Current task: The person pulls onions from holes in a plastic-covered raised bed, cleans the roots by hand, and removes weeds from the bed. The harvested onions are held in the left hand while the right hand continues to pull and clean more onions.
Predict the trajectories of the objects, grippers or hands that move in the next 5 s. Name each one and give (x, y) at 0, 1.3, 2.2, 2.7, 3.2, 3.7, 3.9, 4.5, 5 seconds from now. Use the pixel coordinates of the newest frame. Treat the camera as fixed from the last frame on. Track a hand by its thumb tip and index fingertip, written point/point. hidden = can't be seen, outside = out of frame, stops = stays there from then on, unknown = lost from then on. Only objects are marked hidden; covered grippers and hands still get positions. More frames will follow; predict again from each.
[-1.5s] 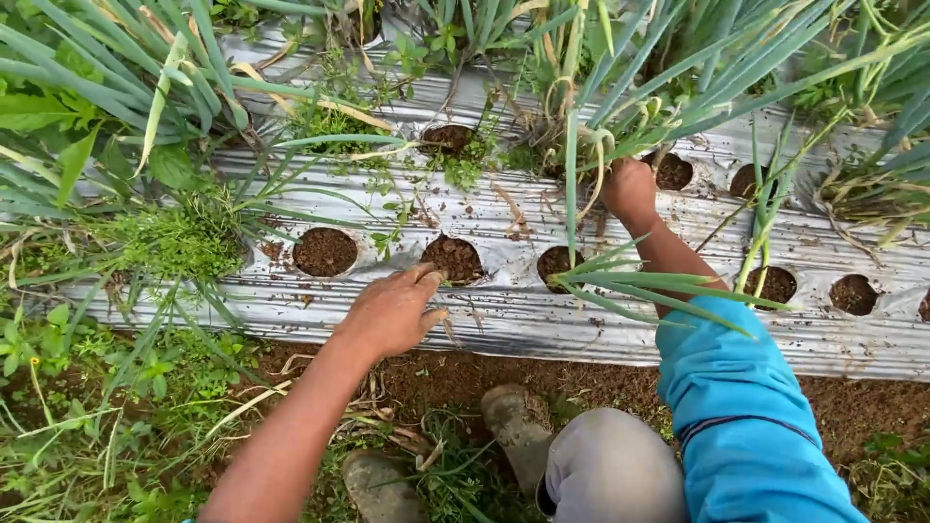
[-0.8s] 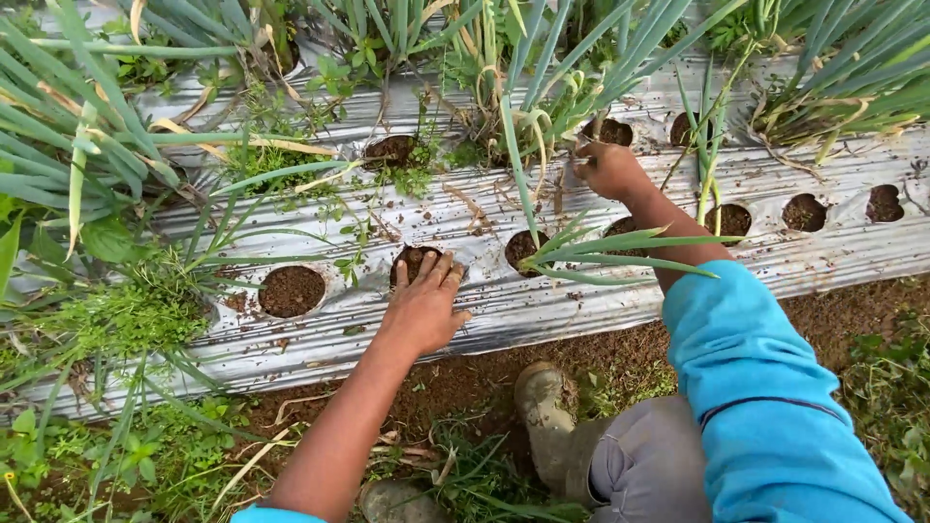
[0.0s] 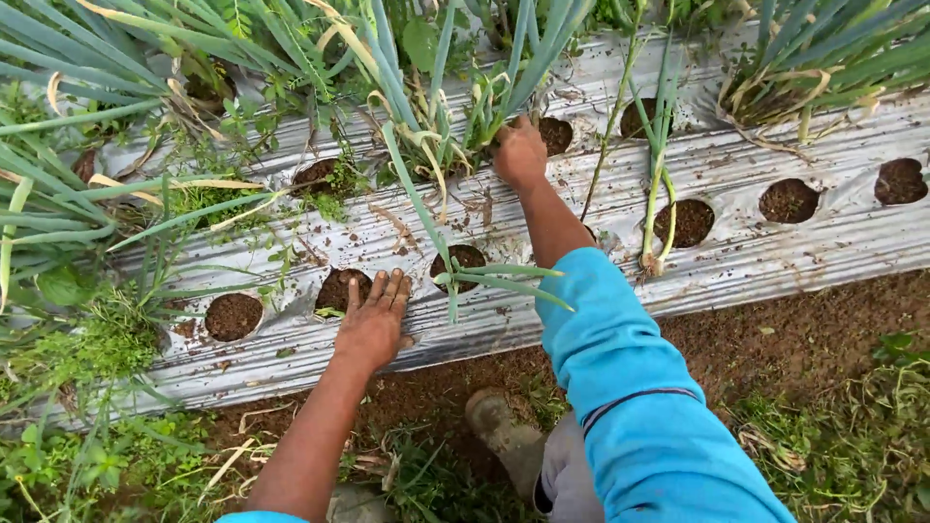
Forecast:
green onion bunch with roots: (433, 131) (433, 131) (433, 131) (433, 131) (433, 131) (407, 135) (407, 140) (430, 134) (424, 135)
right hand: (491, 146)/(493, 134) (504, 155)/(498, 154) (452, 185)/(476, 179) (500, 130)/(495, 142) (450, 135)/(445, 122) (440, 149)/(439, 139) (439, 152)/(440, 147) (436, 137)/(441, 133) (437, 135)/(447, 138)

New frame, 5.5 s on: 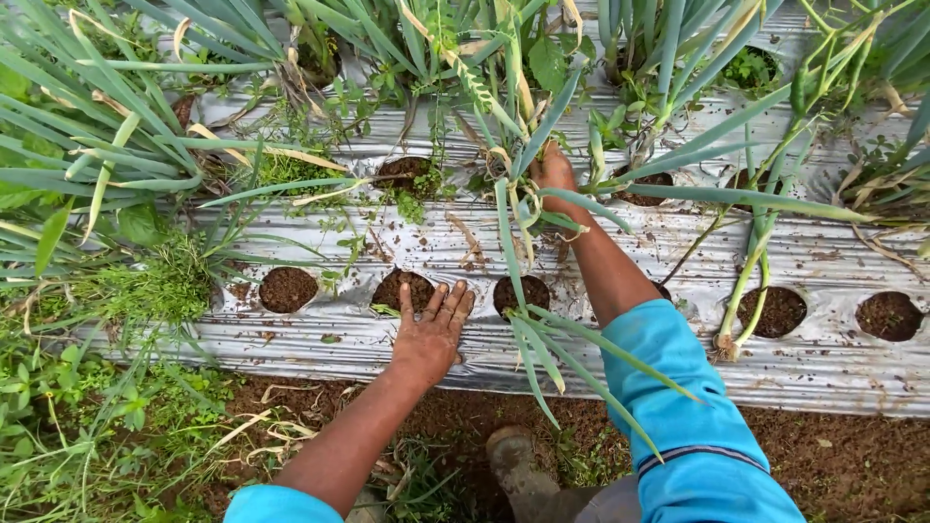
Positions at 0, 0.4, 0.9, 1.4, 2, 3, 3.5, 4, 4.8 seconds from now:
green onion bunch with roots: (523, 174) (538, 194) (548, 191) (536, 192) (543, 208) (208, 431) outside outside outside
handful of weeds and withered onion stalks: (520, 94) (537, 104) (610, 108) (549, 87) (575, 70) (125, 201) outside outside (152, 477)
left hand: (456, 360)/(469, 294) (464, 362)/(474, 297) (459, 363)/(472, 300) (465, 361)/(477, 300) (463, 356)/(482, 302) (246, 304)/(232, 267) outside/(99, 503) outside outside
right hand: (525, 159)/(539, 159) (542, 162)/(552, 162) (588, 137)/(582, 152) (540, 132)/(543, 133) (566, 100)/(595, 76) (35, 189)/(26, 156) outside outside/(1, 438) outside/(236, 473)

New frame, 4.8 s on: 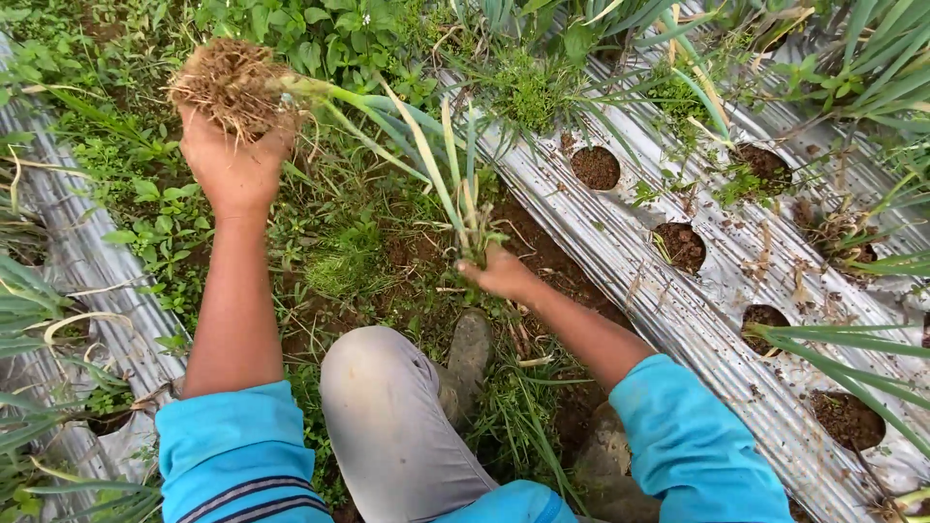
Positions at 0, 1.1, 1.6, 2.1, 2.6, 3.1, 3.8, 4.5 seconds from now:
green onion bunch with roots: (312, 96) (785, 241) (767, 237) (722, 211) (716, 213) (700, 196) (726, 223) (716, 208)
handful of weeds and withered onion stalks: (458, 196) (468, 219) stops
left hand: (292, 124)/(183, 99) (687, 302)/(772, 283) (768, 292)/(708, 232) (689, 178)/(684, 182) (677, 200)/(660, 204) (725, 199)/(684, 200) (743, 229)/(720, 240) (726, 213)/(703, 220)
right hand: (456, 266)/(488, 242) (761, 281)/(775, 257) (708, 292)/(738, 253) (794, 262)/(814, 244) (753, 261)/(780, 248) (694, 273)/(696, 256) (712, 263)/(710, 254) (731, 271)/(736, 282)

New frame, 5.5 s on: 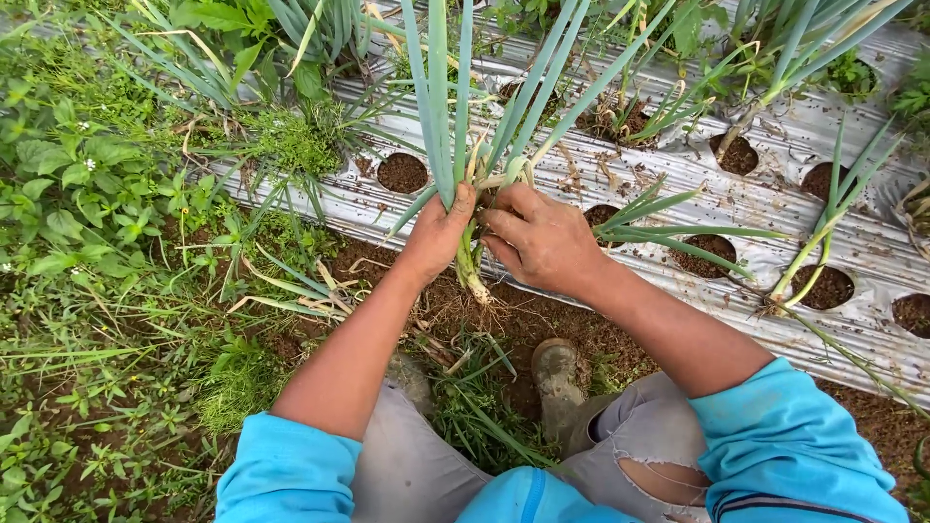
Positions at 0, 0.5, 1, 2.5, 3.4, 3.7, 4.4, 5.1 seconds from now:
green onion bunch with roots: (468, 182) (465, 181) (435, 169) (462, 184) (447, 172) (419, 161) (354, 154) (393, 163)
pale peeled onion leaf: hidden hidden hidden (528, 174) (509, 167) (472, 236) (505, 359) (505, 359)
left hand: (465, 186)/(479, 191) (491, 191)/(474, 189) (440, 170)/(436, 172) (490, 197)/(474, 191) (467, 190)/(448, 181) (436, 174)/(428, 165) (368, 152)/(364, 143) (421, 184)/(406, 156)
right hand: (486, 238)/(485, 219) (487, 241)/(485, 241) (490, 232)/(492, 223) (539, 196)/(547, 196) (476, 240)/(485, 243) (498, 296)/(489, 285) (481, 279)/(489, 262) (519, 297)/(524, 292)

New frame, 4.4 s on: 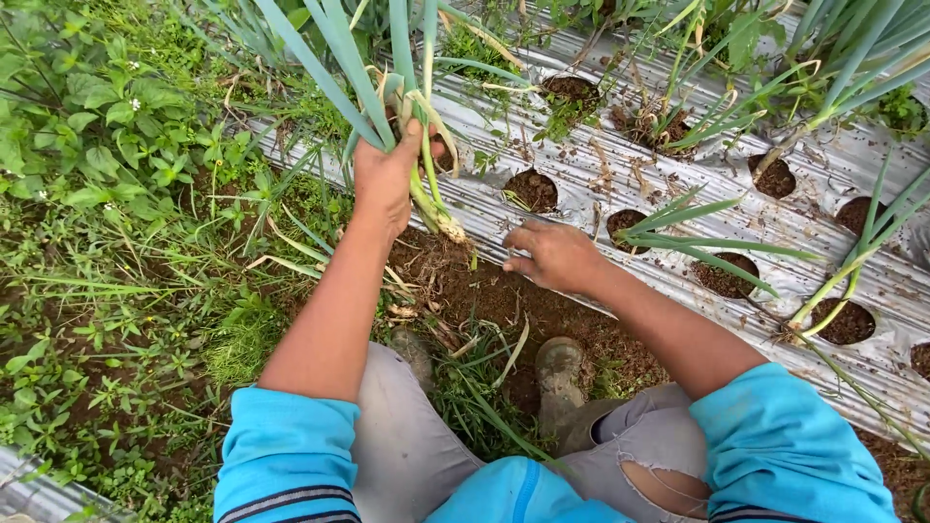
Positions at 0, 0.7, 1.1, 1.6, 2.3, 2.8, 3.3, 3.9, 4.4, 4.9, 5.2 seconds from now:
green onion bunch with roots: (400, 123) (436, 138) (471, 146) (478, 152) (412, 130) (501, 158) (483, 229) (505, 194) (488, 212) (465, 176) (454, 162)
curved dry onion leaf strip: hidden hidden hidden (494, 232) (561, 360) stops
left hand: (414, 122)/(411, 114) (461, 163)/(449, 133) (494, 155)/(487, 144) (498, 165)/(493, 160) (432, 129)/(417, 119) (535, 156)/(468, 147) (425, 117)/(342, 88) (485, 147)/(479, 180) (463, 161)/(474, 151) (475, 154)/(435, 148) (464, 126)/(411, 131)
right hand: (505, 266)/(514, 250) (538, 290)/(543, 286) (498, 217)/(509, 185) (514, 256)/(506, 252) (491, 294)/(497, 267) (492, 254)/(501, 216) (511, 290)/(492, 276) (522, 242)/(507, 229) (532, 279)/(500, 276) (489, 246)/(482, 229) (487, 269)/(485, 262)

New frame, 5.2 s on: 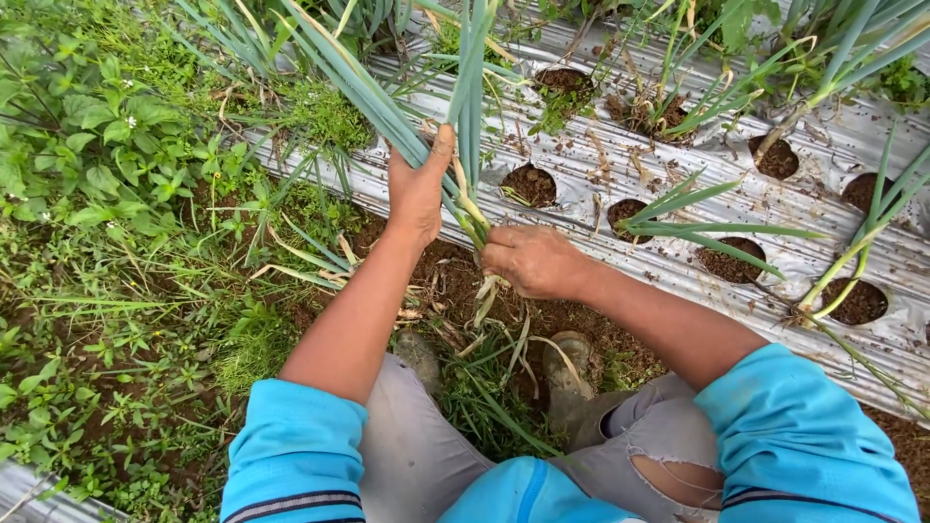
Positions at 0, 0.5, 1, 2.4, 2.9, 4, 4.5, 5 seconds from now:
green onion bunch with roots: (448, 163) (455, 172) (495, 176) (427, 159) (396, 179) (427, 157) (426, 156) (306, 162)
left hand: (454, 125)/(403, 134) (430, 133)/(426, 140) (497, 162)/(481, 138) (378, 113)/(405, 140) (319, 121)/(353, 137) (436, 133)/(422, 128) (396, 121)/(431, 144) (226, 141)/(293, 128)
right hand: (486, 268)/(484, 261) (491, 225)/(497, 204) (517, 183)/(518, 186) (505, 242)/(503, 251) (525, 331)/(531, 333) (511, 250)/(498, 243) (500, 270)/(503, 269) (528, 300)/(511, 283)

